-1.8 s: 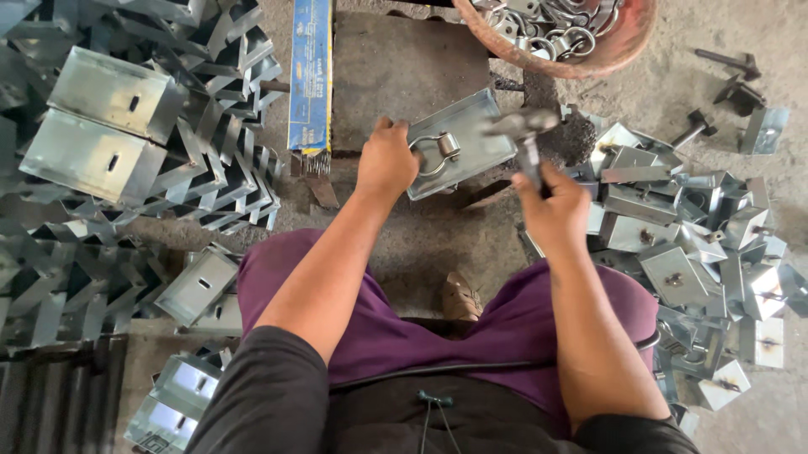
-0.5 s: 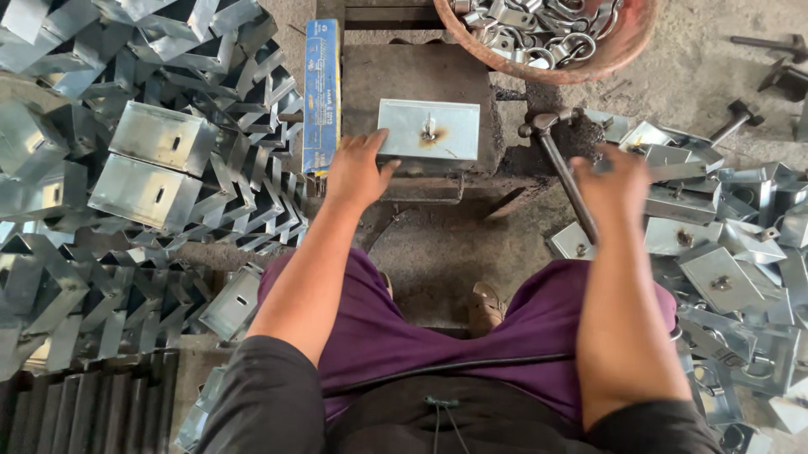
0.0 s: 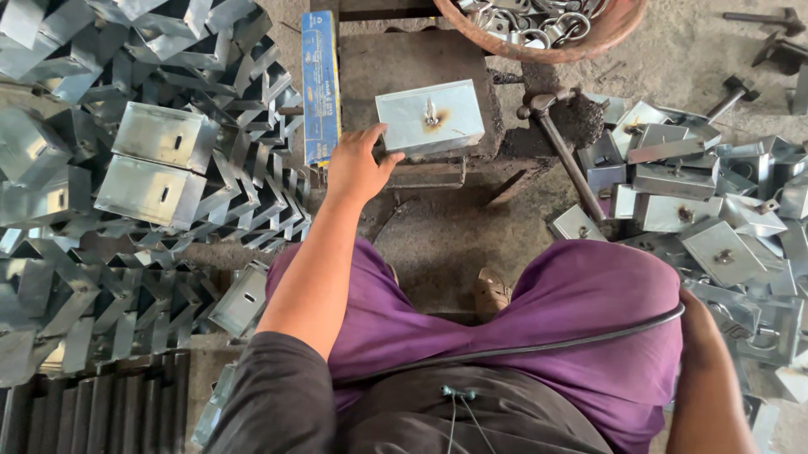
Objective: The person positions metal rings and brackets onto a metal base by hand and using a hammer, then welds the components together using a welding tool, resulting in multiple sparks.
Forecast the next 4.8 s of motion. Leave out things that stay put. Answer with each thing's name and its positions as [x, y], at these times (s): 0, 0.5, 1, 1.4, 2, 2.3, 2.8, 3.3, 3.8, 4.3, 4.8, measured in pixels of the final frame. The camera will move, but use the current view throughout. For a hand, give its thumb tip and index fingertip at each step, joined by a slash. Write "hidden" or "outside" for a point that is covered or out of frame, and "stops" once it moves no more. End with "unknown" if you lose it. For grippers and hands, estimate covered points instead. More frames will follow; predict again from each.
welding electrode holder with cable: hidden hidden [562, 168] [531, 169] [519, 163] [522, 158] [521, 158] [522, 160] [529, 161] stops
left hand: [399, 157]/[383, 127] [392, 148]/[381, 131] [391, 154]/[380, 141] [391, 157]/[382, 142] [387, 153]/[383, 146] [388, 151]/[382, 142] [386, 146]/[380, 142] [384, 150]/[377, 144] [388, 154]/[371, 153] stops

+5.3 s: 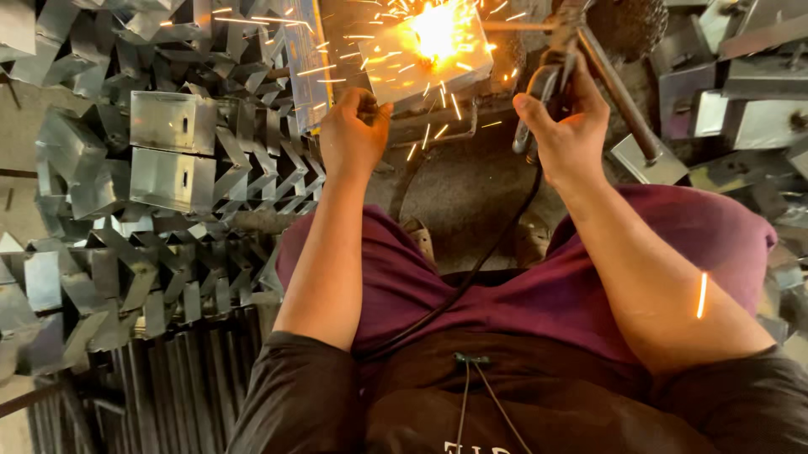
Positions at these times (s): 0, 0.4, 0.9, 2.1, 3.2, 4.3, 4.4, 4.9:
welding electrode holder with cable: [549, 86] [536, 116] [409, 166] [405, 155] [410, 174] [481, 138] [599, 103] [794, 226]
left hand: [392, 107]/[374, 104] [484, 222]/[474, 198] [483, 208]/[493, 197] [487, 208]/[498, 198] [482, 209]/[491, 199] [466, 218]/[468, 193] [448, 206]/[449, 180] [341, 138]/[280, 45]
right hand: [525, 95]/[548, 64] [507, 134]/[540, 70] [407, 187]/[394, 153] [402, 175]/[388, 140] [402, 188]/[390, 161] [457, 153]/[469, 121] [563, 105]/[594, 73] outside/[772, 216]

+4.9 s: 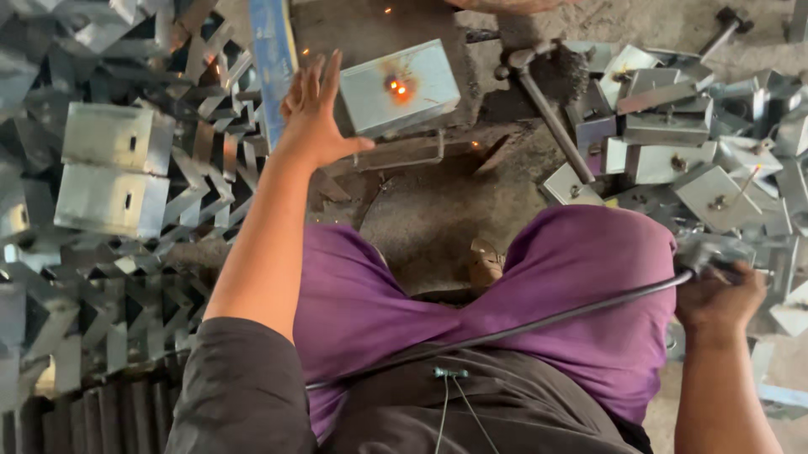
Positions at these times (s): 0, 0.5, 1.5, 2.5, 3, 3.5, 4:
metal box with ring latch: [398, 88] [457, 36] [737, 244] stops
welding electrode holder with cable: [717, 259] [642, 316] hidden hidden [709, 264] stops
slotted metal box: [111, 201] hidden hidden [177, 207] [411, 148] [453, 120] [485, 121]
left hand: [367, 148]/[333, 54] [433, 78]/outside [396, 204]/[398, 163] [134, 191]/[153, 202] [343, 118]/[353, 114] [434, 180]/[433, 176] [513, 102]/[501, 87]
right hand: [733, 255]/[705, 249] [659, 312]/[643, 327] [709, 253]/[693, 265] [589, 92]/[584, 100] [529, 118]/[530, 129] [523, 124]/[520, 129] [489, 160]/[506, 117]

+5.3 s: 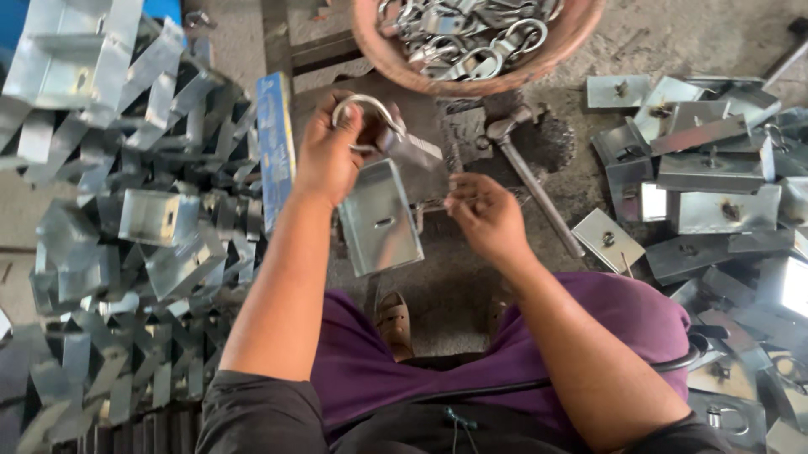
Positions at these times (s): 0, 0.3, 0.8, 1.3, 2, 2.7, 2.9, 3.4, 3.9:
ball-peen hammer: [530, 179] [508, 147] [518, 139] [514, 120] [467, 220] [497, 191] [496, 193] [507, 182] [653, 282]
metal ring with bracket: [379, 129] [349, 181] [369, 182] [379, 173] [348, 147] [381, 181] [383, 181] [383, 186] [386, 178]
left hand: [353, 106]/[357, 104] [350, 164]/[348, 165] [368, 162]/[362, 158] [374, 151]/[370, 149] [338, 141]/[340, 143] [373, 161]/[373, 153] [375, 159]/[374, 153] [374, 161]/[371, 145] [378, 156]/[380, 146]
right hand: [453, 200]/[455, 178] [506, 173]/[518, 152] [529, 177]/[542, 159] [511, 191]/[509, 197] [473, 270]/[481, 271] [492, 245]/[497, 240] [491, 247]/[497, 241] [509, 245]/[513, 246] [470, 248]/[484, 238]

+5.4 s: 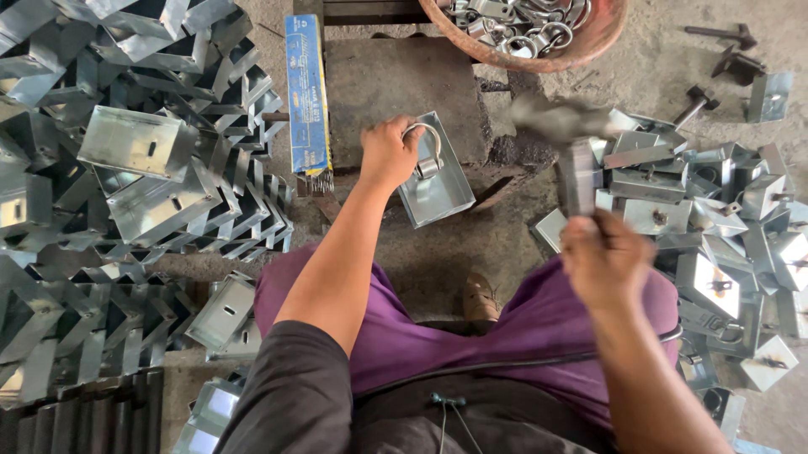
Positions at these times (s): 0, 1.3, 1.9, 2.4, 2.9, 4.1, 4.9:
ball-peen hammer: [576, 170] [481, 200] [502, 181] [551, 136] [552, 159] [565, 169] [565, 169]
welding electrode holder with cable: hidden hidden hidden hidden hidden [730, 220] [528, 158]
slotted metal box: [433, 173] [435, 161] [435, 161] [417, 113] [415, 123] stops
metal ring with bracket: [425, 151] [424, 145] [424, 147] [414, 76] [420, 113] stops
left hand: [419, 125]/[415, 123] [414, 126]/[404, 118] [411, 129]/[398, 124] [421, 139]/[418, 132] [423, 120]/[421, 99] [406, 105]/[408, 98] [409, 104]/[408, 99]
right hand: [584, 223]/[576, 228] [491, 226]/[508, 232] [505, 209]/[517, 217] [561, 176]/[565, 154] [549, 186]/[565, 166] [738, 199]/[741, 188] [498, 172]/[525, 152]

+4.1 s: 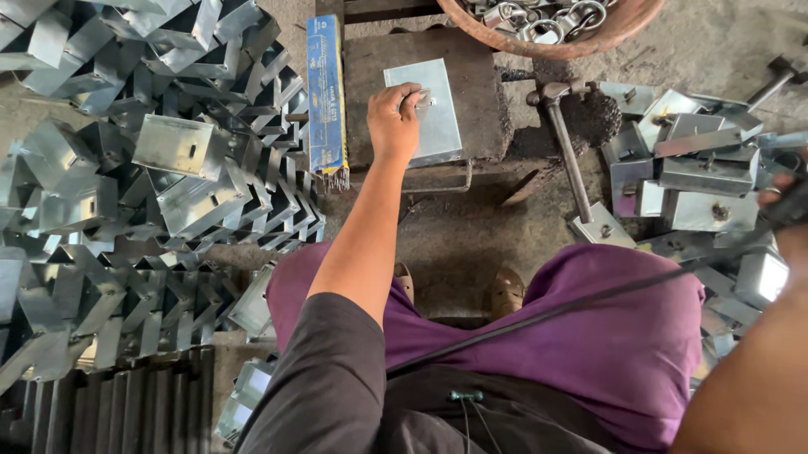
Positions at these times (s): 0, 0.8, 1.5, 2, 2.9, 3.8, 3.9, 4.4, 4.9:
welding electrode holder with cable: [790, 204] [536, 143] [511, 155] stops
right hand: [799, 179]/[806, 166] [504, 158]/[533, 137] [483, 168]/[519, 132] [480, 170]/[515, 134] [479, 171]/[504, 144] [480, 170]/[514, 139] [481, 173]/[511, 141] [482, 174]/[506, 151] [480, 173]/[505, 149]

